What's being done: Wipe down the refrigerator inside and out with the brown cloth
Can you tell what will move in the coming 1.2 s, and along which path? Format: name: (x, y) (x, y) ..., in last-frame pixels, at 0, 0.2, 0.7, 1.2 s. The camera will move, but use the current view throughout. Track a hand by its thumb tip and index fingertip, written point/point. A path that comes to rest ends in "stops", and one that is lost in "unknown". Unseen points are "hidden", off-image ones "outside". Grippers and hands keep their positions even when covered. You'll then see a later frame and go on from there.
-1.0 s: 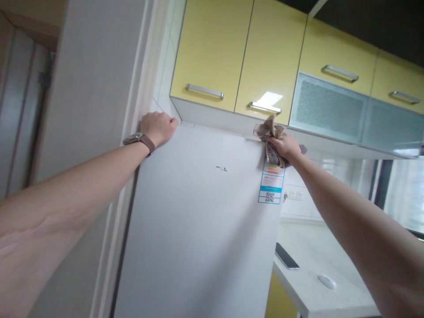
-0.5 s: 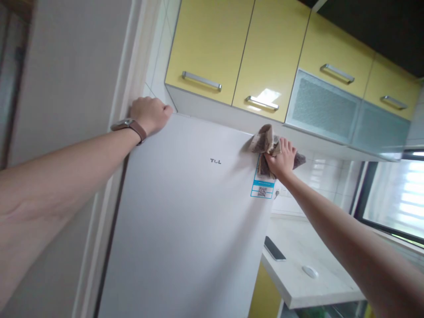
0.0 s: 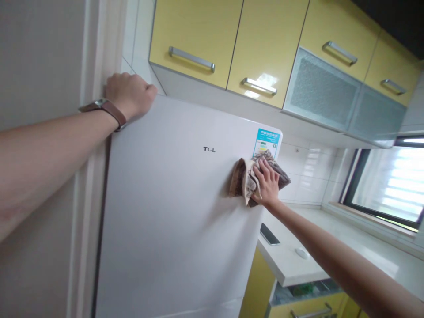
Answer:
brown cloth: (255, 179) (253, 198) (236, 277) (242, 270)
right hand: (251, 188)/(252, 167) (249, 205)/(248, 187) (239, 282)/(229, 272) (244, 270)/(236, 271)

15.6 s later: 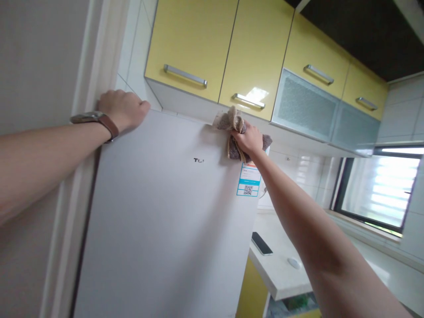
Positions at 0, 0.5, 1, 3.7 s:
brown cloth: (237, 135) (244, 142) (206, 138) (210, 275)
left hand: (148, 103)/(132, 108) (148, 104)/(133, 107) (152, 107)/(142, 114) (222, 288)/(235, 266)
right hand: (233, 130)/(237, 128) (238, 139)/(242, 132) (192, 142)/(199, 116) (258, 134)/(254, 143)

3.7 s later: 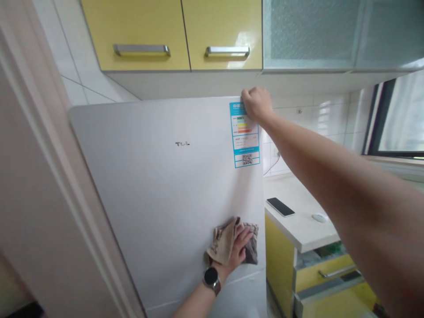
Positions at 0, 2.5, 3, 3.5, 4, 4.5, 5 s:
brown cloth: (232, 242) (223, 287) (208, 280) (176, 190) (210, 128) (179, 127) (103, 134)
left hand: (245, 250)/(253, 232) (228, 300)/(242, 281) (218, 285)/(228, 270) (188, 189)/(189, 167) (217, 127)/(219, 104) (186, 127)/(191, 103) (111, 125)/(96, 99)

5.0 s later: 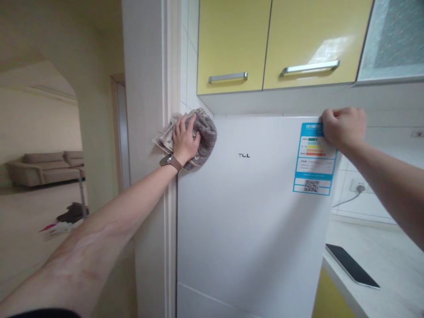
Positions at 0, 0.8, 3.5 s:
brown cloth: (191, 139) (261, 197) (197, 248)
left hand: (197, 133)/(194, 115) (273, 214)/(286, 193) (202, 253)/(206, 240)

